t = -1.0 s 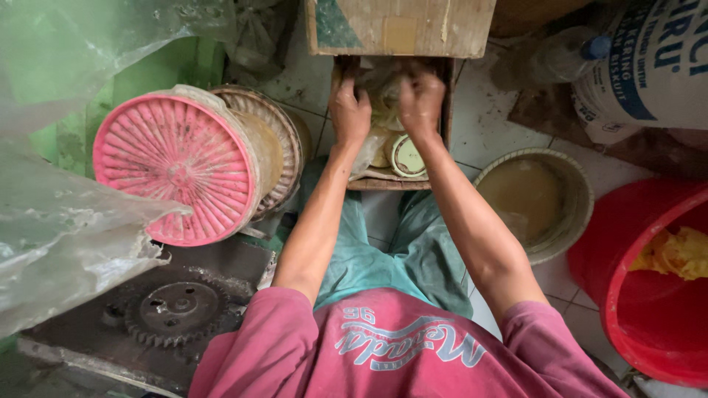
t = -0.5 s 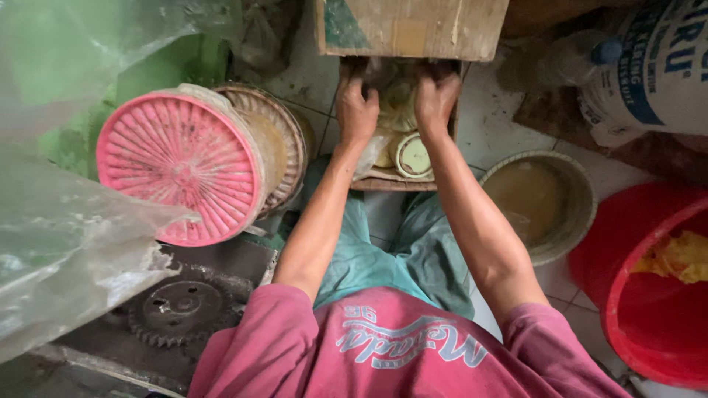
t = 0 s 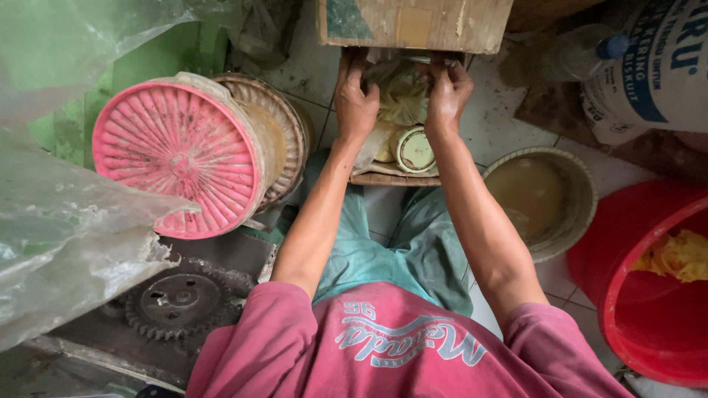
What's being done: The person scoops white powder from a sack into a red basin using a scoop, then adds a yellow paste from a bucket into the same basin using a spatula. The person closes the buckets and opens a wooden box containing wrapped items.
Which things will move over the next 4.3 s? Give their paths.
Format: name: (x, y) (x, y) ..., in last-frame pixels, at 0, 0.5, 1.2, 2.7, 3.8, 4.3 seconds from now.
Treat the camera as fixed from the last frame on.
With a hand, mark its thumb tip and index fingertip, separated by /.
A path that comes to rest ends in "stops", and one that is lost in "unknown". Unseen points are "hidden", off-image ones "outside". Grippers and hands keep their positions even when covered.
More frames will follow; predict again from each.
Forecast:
metal spoon: (420, 60) (424, 58) (429, 55) (430, 57) (673, 264) (668, 314)
left hand: (372, 76)/(365, 38) (376, 71)/(370, 44) (372, 72)/(362, 32) (375, 72)/(367, 31) (337, 114)/(328, 85) (350, 94)/(343, 70)
right hand: (435, 43)/(427, 35) (379, 51)/(382, 29) (420, 44)/(414, 34) (426, 36)/(422, 27) (704, 318)/(698, 306) (656, 323)/(659, 312)

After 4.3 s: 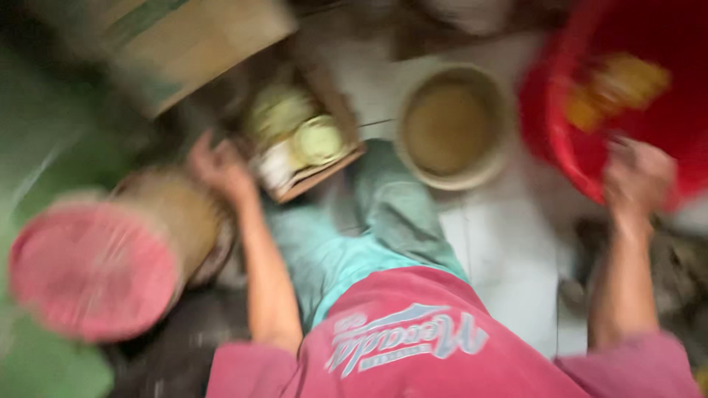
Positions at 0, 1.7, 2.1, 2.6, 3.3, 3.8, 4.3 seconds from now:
worn cardboard box cover: (183, 44) (216, 51) (250, 118) (237, 63) (211, 41) (198, 37) (190, 33)
open box of wrapped ingredients: (288, 133) (288, 133) hidden hidden (288, 49) (282, 42) (280, 59)
left hand: (220, 132)/(198, 117) (128, 67)/(94, 55) (238, 222)/(232, 209) (237, 152)/(221, 158) (226, 104)/(213, 122) (197, 92)/(166, 91) (181, 116)/(161, 132)

